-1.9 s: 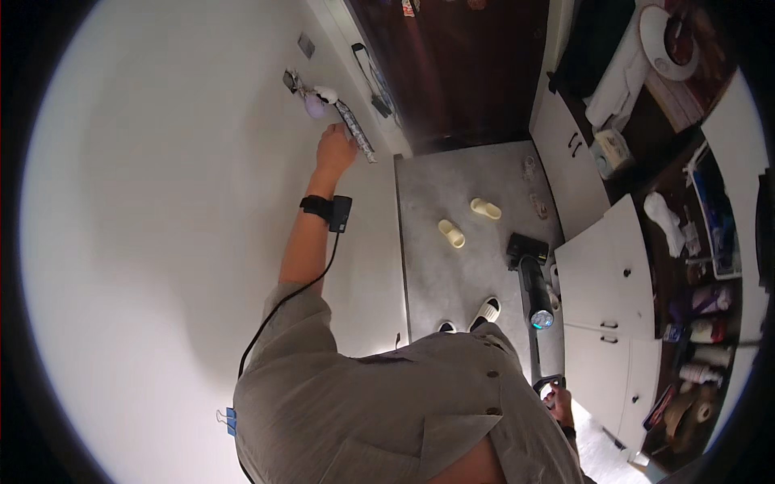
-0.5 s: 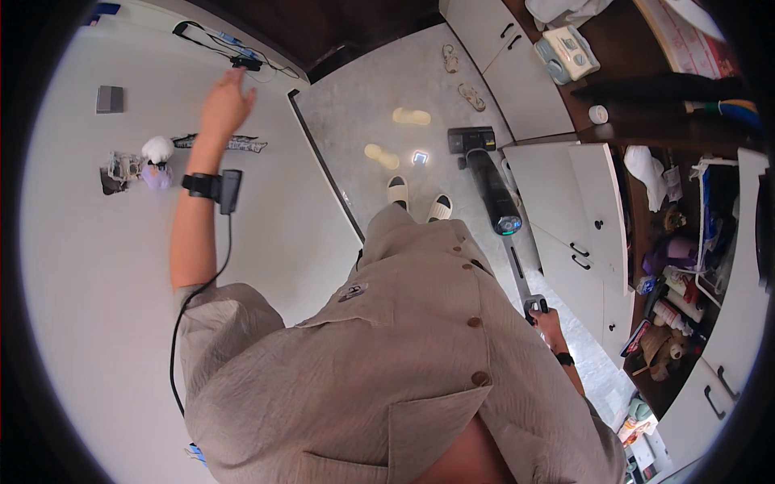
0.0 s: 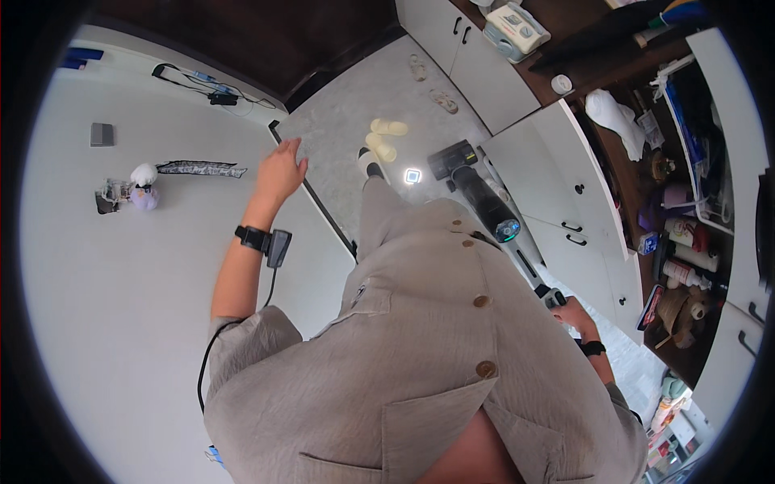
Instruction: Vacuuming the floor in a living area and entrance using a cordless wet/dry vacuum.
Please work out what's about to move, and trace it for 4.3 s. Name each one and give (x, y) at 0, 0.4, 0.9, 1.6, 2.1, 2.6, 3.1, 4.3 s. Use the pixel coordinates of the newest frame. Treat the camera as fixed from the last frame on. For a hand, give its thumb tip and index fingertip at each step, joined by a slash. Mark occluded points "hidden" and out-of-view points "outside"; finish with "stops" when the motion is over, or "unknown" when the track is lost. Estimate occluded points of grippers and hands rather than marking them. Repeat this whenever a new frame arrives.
cordless wet/dry vacuum: (484, 202) (487, 207) (465, 188) (401, 140) (349, 96) (334, 86) (319, 84) (345, 53)
left hand: (304, 160)/(297, 140) (325, 218)/(318, 201) (307, 206)/(302, 191) (297, 224)/(294, 208) (347, 150)/(354, 149) (344, 159)/(352, 169) (335, 144)/(347, 156) (279, 75)/(271, 85)
right hand: (553, 311)/(560, 318) (568, 314)/(576, 318) (562, 287)/(568, 278) (478, 222)/(488, 229) (384, 146)/(387, 155) (349, 143)/(346, 149) (326, 136)/(323, 147) (493, 288)/(488, 292)

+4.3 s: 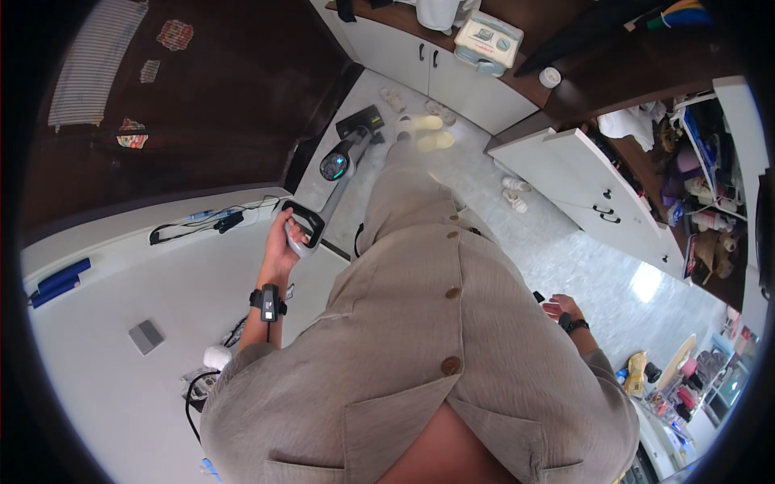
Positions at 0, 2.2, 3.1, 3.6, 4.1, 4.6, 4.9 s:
cordless wet/dry vacuum: (344, 155) (299, 115) (290, 122) (300, 108) (333, 90) (345, 90) (354, 95)
left hand: (290, 208)/(289, 223) (223, 171)/(213, 175) (223, 188)/(215, 191) (235, 170)/(229, 175) (261, 151)/(254, 154) (272, 146)/(267, 145) (278, 136)/(283, 130)
right hand: (554, 294)/(550, 296) (455, 235)/(454, 238) (463, 214)/(463, 217) (461, 190)/(460, 194) (463, 242)/(462, 244) (462, 244)/(461, 246) (461, 255)/(460, 257)

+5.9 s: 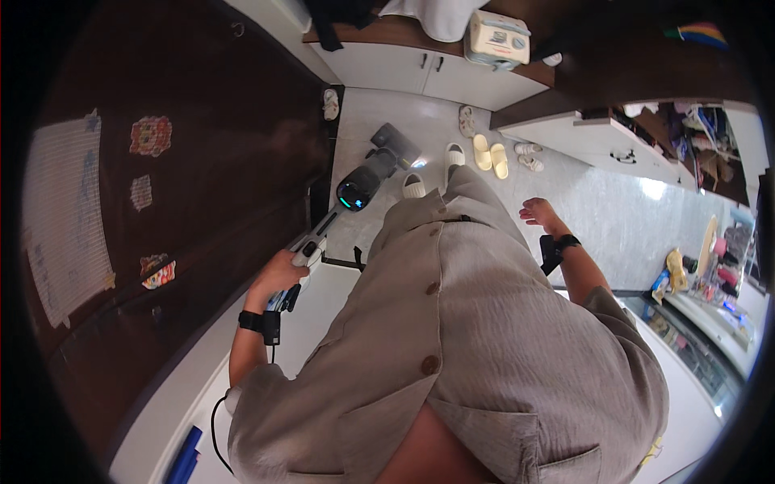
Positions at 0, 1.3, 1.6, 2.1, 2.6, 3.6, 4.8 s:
cordless wet/dry vacuum: (364, 180) (436, 127) (410, 115) (435, 103) (457, 87) (428, 112) (450, 130)
left hand: (305, 269)/(297, 272) (172, 148)/(133, 138) (87, 141)/(50, 141) (87, 143)/(49, 149) (87, 171)/(49, 163) stops
right hand: (526, 203)/(523, 205) (528, 157)/(537, 152) (511, 144)/(519, 139) (538, 139)/(537, 131) (540, 122)/(537, 119) (508, 162)/(508, 159) (522, 193)/(530, 198)

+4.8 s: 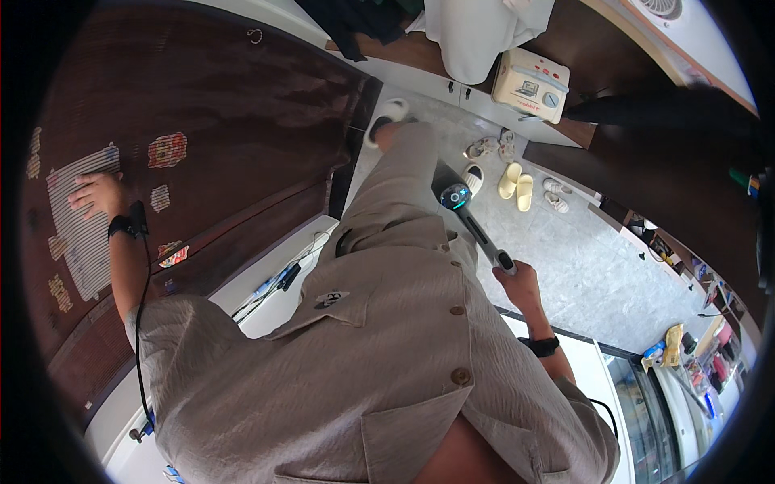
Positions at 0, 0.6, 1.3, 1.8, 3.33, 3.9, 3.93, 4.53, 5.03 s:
cordless wet/dry vacuum: (447, 185) (399, 156) (416, 217) (408, 220) (395, 254) (469, 291) (470, 292) (395, 291) (466, 286)
left hand: (112, 173)/(76, 177) (142, 163)/(121, 160) (375, 310)/(372, 303) (411, 337)/(406, 331) (453, 392)/(446, 387) (452, 363)/(446, 355) (451, 361)/(445, 353) (465, 369)/(458, 362) (484, 368)/(478, 360)
right hand: (496, 272)/(505, 276) (475, 226)/(480, 208) (521, 242)/(531, 246) (509, 232)/(516, 220) (472, 252)/(480, 251) (561, 305)/(569, 298) (563, 310)/(570, 301) (471, 288)/(481, 278) (561, 296)/(570, 297)

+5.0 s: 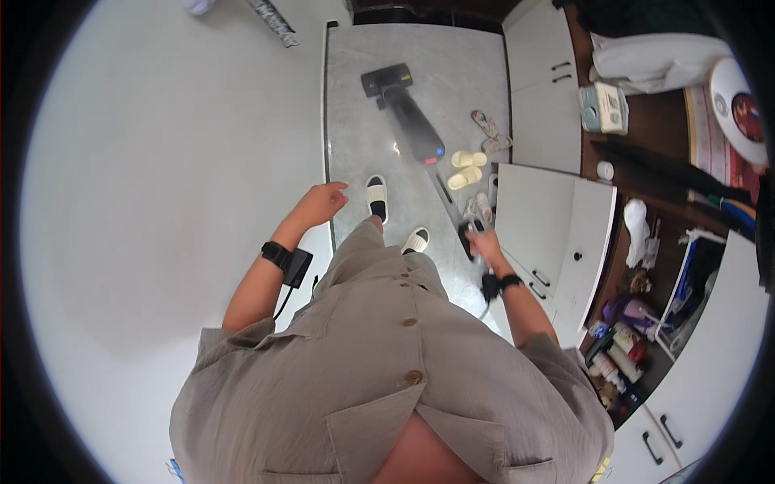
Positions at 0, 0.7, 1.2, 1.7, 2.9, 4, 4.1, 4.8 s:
cordless wet/dry vacuum: (415, 127) (439, 199) (448, 198) (456, 293) (341, 89) (342, 246) (347, 269) (364, 358)
left hand: (346, 198)/(346, 187) (383, 218)/(385, 206) (365, 290)/(363, 274) (391, 305)/(390, 288) (365, 156)/(360, 167) (326, 302)/(327, 313) (332, 325)/(333, 336) (345, 412)/(346, 422)
right hand: (467, 234)/(470, 245) (461, 318)/(462, 324) (466, 273)/(469, 283) (474, 380)/(479, 382) (456, 269)/(454, 261) (496, 334)/(493, 329) (495, 337)/(492, 331) (488, 352)/(487, 349)

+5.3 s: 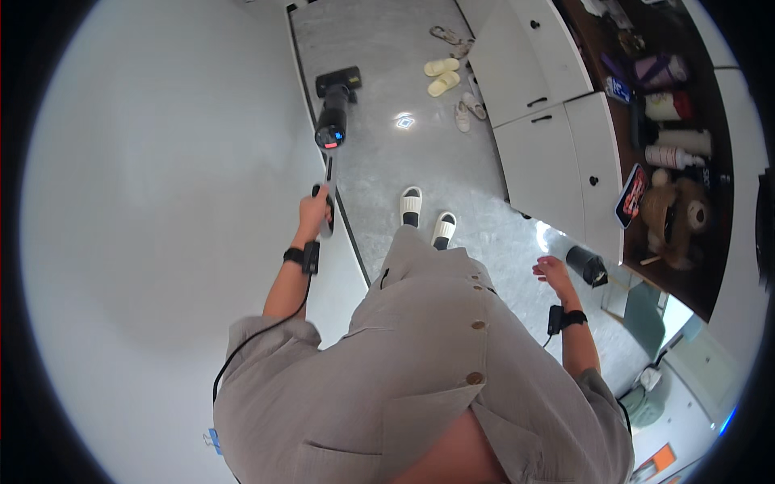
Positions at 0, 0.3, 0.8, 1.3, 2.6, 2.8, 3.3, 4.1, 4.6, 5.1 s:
cordless wet/dry vacuum: (332, 120) (342, 78) (409, 174) (469, 266) (467, 234) (470, 237) (458, 166) (479, 225) (433, 147) (390, 89)
left hand: (326, 188)/(326, 206) (346, 134)/(345, 140) (450, 235)/(447, 241) (514, 321)/(509, 326) (392, 210)/(395, 214) (387, 211)/(391, 215) (392, 227)/(395, 228) (350, 160)/(352, 158) (228, 1)/outside outside
right hand: (541, 264)/(537, 261) (540, 320)/(536, 318) (544, 302)/(540, 296) (494, 335)/(486, 324) (504, 359)/(511, 359) (508, 361)/(515, 361) (497, 270)/(501, 272) (521, 333)/(526, 334) (500, 249)/(506, 254) (433, 128)/(443, 135)

